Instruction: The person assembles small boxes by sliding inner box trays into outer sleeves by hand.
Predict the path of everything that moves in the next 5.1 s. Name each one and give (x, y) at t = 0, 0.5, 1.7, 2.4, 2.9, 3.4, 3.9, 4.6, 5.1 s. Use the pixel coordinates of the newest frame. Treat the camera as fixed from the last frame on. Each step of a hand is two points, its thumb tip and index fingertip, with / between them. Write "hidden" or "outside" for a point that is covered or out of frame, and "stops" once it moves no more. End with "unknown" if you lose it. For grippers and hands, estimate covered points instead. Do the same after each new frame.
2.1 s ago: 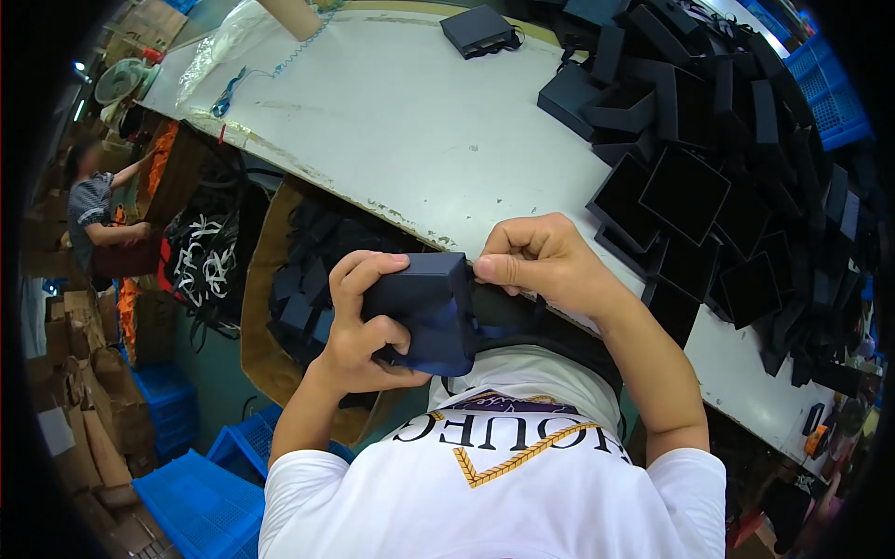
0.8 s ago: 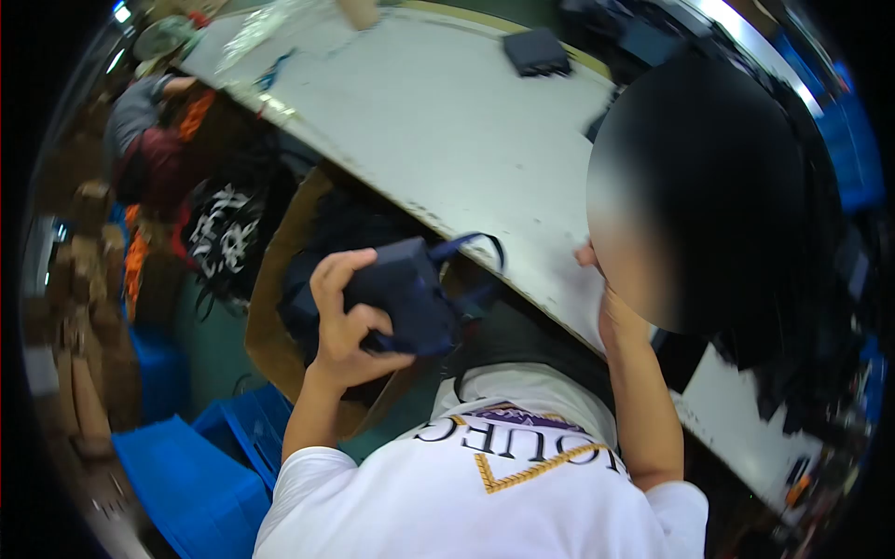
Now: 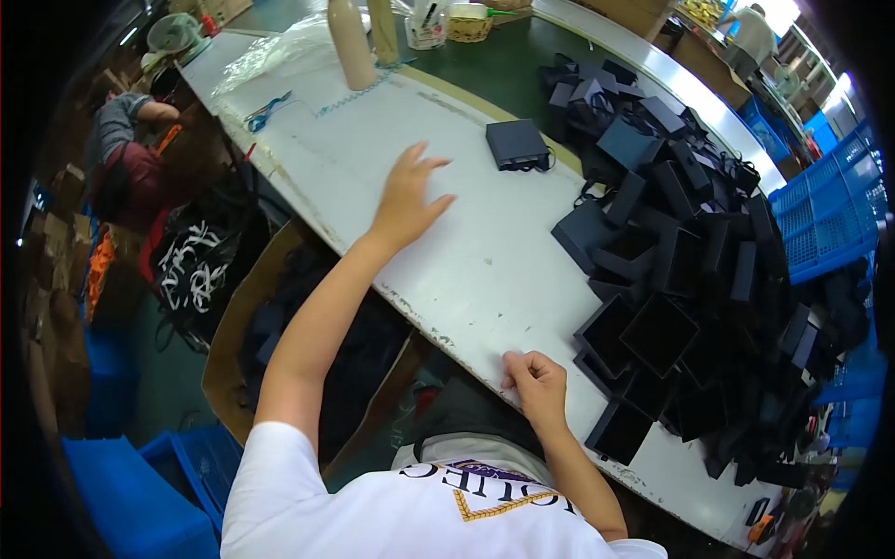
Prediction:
navy sleeve with ribbon handles: (516, 143) (524, 162) (471, 304) (468, 291) (443, 319) (418, 316) (454, 331) hidden hidden
black inner box tray: (659, 333) (659, 333) (659, 333) (655, 333) (531, 319) (471, 295) hidden hidden hidden
navy sleeve with ribbon handles: (583, 232) (583, 232) (583, 232) (583, 232) (583, 232) (583, 232) (583, 232) (583, 232) (561, 238)
left hand: (445, 202)/(444, 164) (502, 191)/(519, 144) (505, 276)/(502, 267) (447, 325)/(430, 313) (425, 356)/(408, 343) (414, 351)/(394, 347) (450, 368)/(430, 357) (408, 304)/(393, 261) (552, 273)/(547, 209)
right hand: (504, 361)/(502, 367) (516, 359)/(512, 359) (481, 373)/(482, 355) (682, 319)/(688, 319) (574, 311)/(594, 274) (497, 294)/(507, 256) (470, 322)/(488, 286) (486, 352)/(487, 333) (491, 361)/(486, 339)

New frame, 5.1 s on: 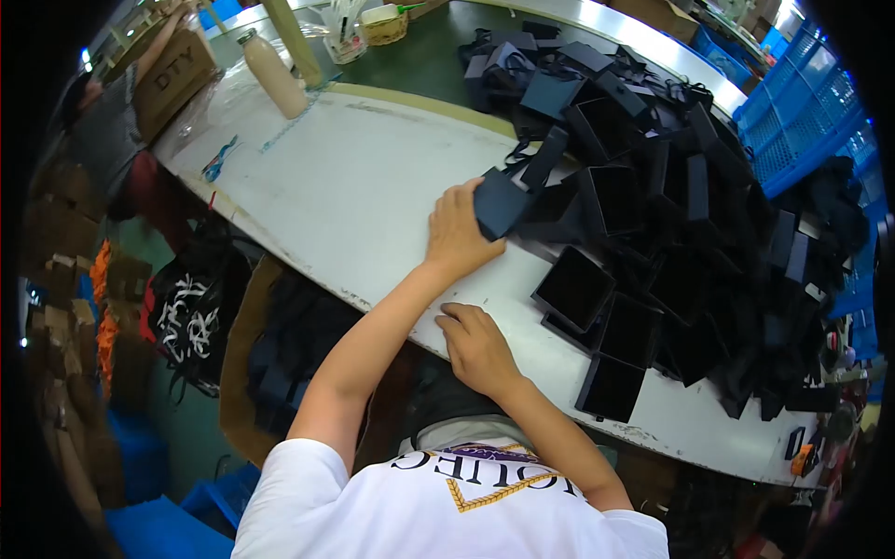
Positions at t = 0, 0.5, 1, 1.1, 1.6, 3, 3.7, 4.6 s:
navy sleeve with ribbon handles: (499, 204) (417, 314) (427, 315) (422, 309) (415, 295) (398, 327) hidden hidden
black inner box tray: (551, 212) (551, 212) (460, 259) (465, 247) (512, 249) (432, 308) hidden hidden
black inner box tray: hidden (530, 232) (530, 232) (530, 232) (530, 232) (530, 232) (514, 236) (495, 280)
navy sleeve with ribbon handles: hidden (535, 123) (535, 123) (535, 123) (535, 123) (535, 123) (535, 123) (466, 183)
left hand: (498, 241)/(475, 179) (411, 284)/(404, 261) (431, 262)/(422, 264) (416, 257)/(414, 260) (416, 327)/(395, 318) (409, 357)/(384, 346) (330, 315)/(307, 281) (441, 197)/(457, 181)
right hand: (452, 340)/(441, 319) (440, 354)/(427, 332) (474, 234)/(466, 225) (485, 223)/(480, 217) (525, 283)/(535, 239) (420, 319)/(432, 273) (530, 225)/(531, 190) (442, 333)/(432, 300)

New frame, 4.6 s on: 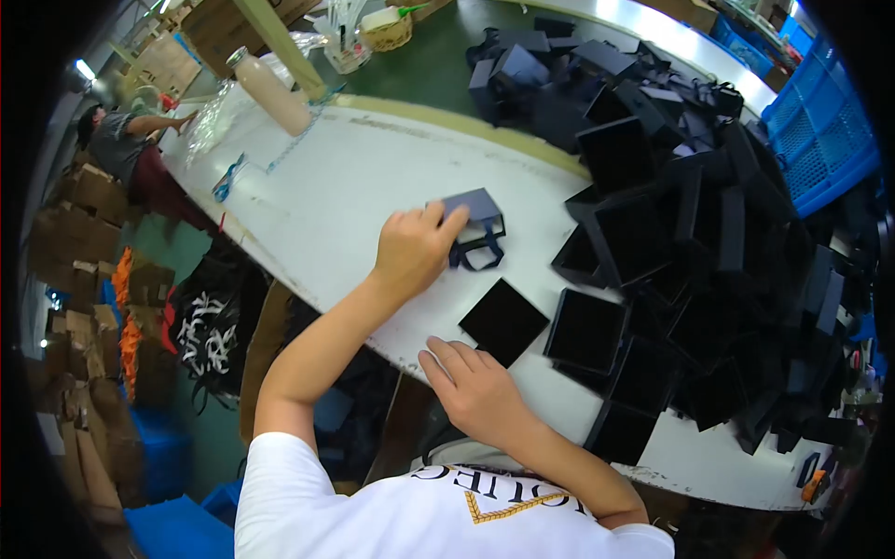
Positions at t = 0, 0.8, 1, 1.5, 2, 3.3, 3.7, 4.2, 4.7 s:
black inner box tray: (503, 321) (509, 314) (501, 326) (472, 351) (471, 348) (432, 336) (456, 361) hidden hidden
navy sleeve with ribbon handles: (471, 215) (428, 288) (416, 289) (398, 294) (386, 306) (376, 326) (402, 357) (410, 388) (277, 356)
left hand: (444, 232)/(460, 214) (384, 277)/(391, 259) (376, 284)/(387, 269) (390, 246)/(386, 249) (356, 252)/(379, 277) (341, 281)/(375, 296) (369, 317)/(393, 319) (384, 349)/(415, 348) (271, 351)/(267, 343)
right hand: (443, 383)/(431, 351) (493, 380)/(485, 349) (496, 388)/(495, 370) (454, 394)/(489, 341) (452, 390)/(482, 332) (434, 383)/(405, 316) (405, 407)/(444, 312) (363, 435)/(386, 328) (437, 375)/(446, 323)

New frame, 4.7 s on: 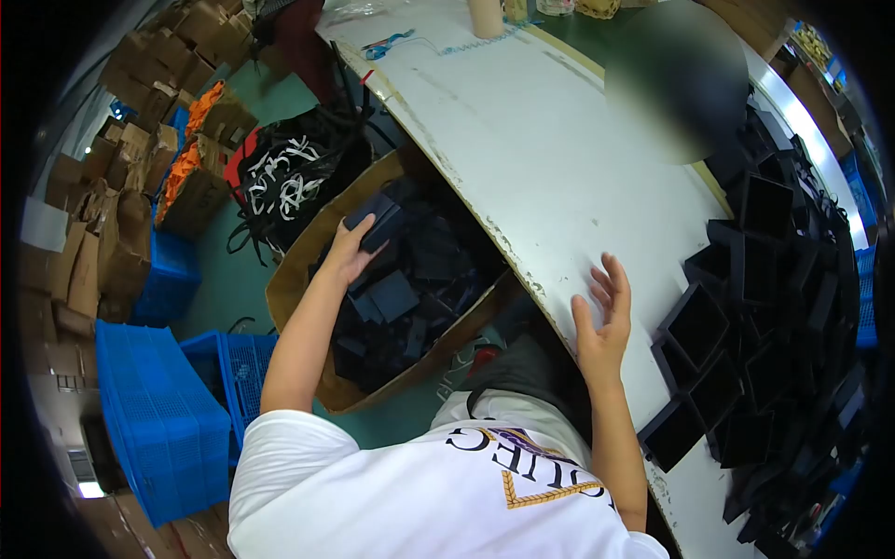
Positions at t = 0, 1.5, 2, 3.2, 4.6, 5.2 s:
navy sleeve with ribbon handles: hidden (621, 177) (597, 295) (572, 295) (493, 296) hidden
black inner box tray: (695, 327) (695, 327) (695, 327) (659, 293) hidden hidden
left hand: (374, 212)/(367, 205) (602, 175)/(582, 138) (615, 265)/(607, 245) (549, 329)/(531, 309) (496, 334)/(471, 295) (661, 136)/(651, 104)
right hand: (574, 302)/(608, 258) (596, 326)/(604, 304) (563, 345)/(566, 312) (644, 336)/(716, 276) (540, 339)/(607, 269) (598, 335)/(624, 306)

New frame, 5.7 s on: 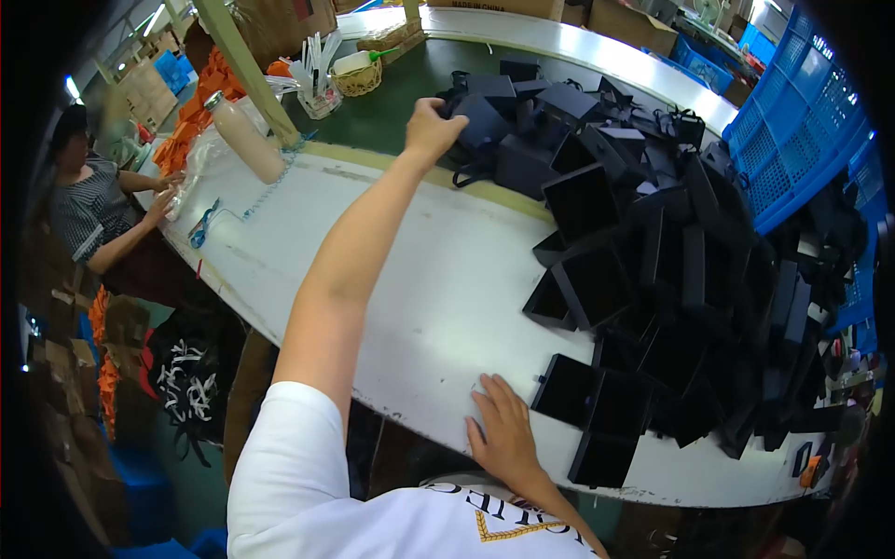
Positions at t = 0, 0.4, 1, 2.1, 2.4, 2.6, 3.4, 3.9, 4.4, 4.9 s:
navy sleeve with ribbon handles: (478, 123) (385, 314) (413, 369) (407, 392) (404, 423) (391, 428) (364, 448) hidden hidden hidden
black inner box tray: (620, 405) (620, 405) (620, 405) (502, 367) (474, 350) (466, 357) hidden hidden hidden hidden
navy sleeve with ribbon handles: (527, 165) (527, 165) (527, 165) (527, 165) (527, 165) (527, 165) (527, 165) (527, 165) (527, 167) (445, 318)
left hand: (458, 120)/(430, 103) (376, 329)/(355, 314) (445, 340)/(449, 327) (390, 405)/(372, 390) (410, 440)/(379, 418) (402, 435)/(367, 419) (393, 455)/(358, 440) (282, 358)/(252, 332) (508, 170)/(510, 125) (406, 327)/(427, 315)
right hand: (470, 423)/(477, 395) (467, 432)/(462, 412) (480, 467)/(471, 451) (533, 382)/(538, 350) (500, 367)/(520, 329) (484, 375)/(507, 334) (391, 448)/(404, 389) (460, 420)/(462, 390) (461, 411)/(467, 384) (464, 424)/(462, 402)

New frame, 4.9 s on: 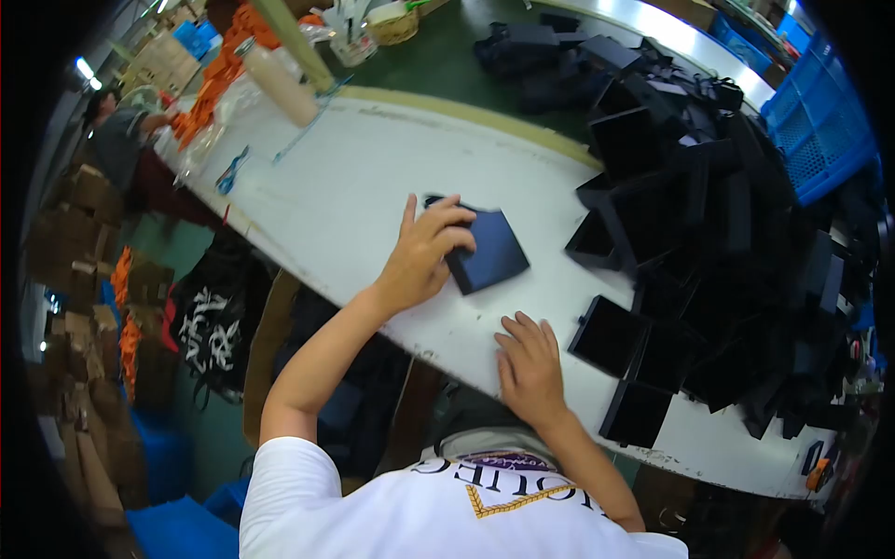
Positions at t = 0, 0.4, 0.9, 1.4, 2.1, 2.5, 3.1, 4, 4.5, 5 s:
navy sleeve with ribbon handles: (485, 252) (469, 335) (472, 342) (446, 352) (437, 320) (474, 309) (454, 349) (443, 367) (366, 394) hidden
black inner box tray: (610, 335) (610, 335) (610, 335) (576, 364) (547, 330) (535, 340) (569, 332) (514, 337) hidden hidden
left hand: (445, 258)/(469, 244) (392, 316)/(391, 291) (465, 369)/(443, 360) (437, 375)/(408, 374) (465, 356)/(429, 331) (489, 341)/(467, 332) (446, 364)/(431, 338) (444, 382)/(428, 358) (401, 400)/(366, 379) (325, 259)/(309, 231)
right hand: (499, 364)/(499, 340) (481, 388)/(470, 361) (486, 399)/(474, 373) (583, 341)/(578, 336) (577, 327)/(581, 311) (565, 335)/(568, 305) (597, 334)/(607, 290) (535, 335)/(544, 284) (422, 391)/(430, 333) (509, 349)/(518, 318)

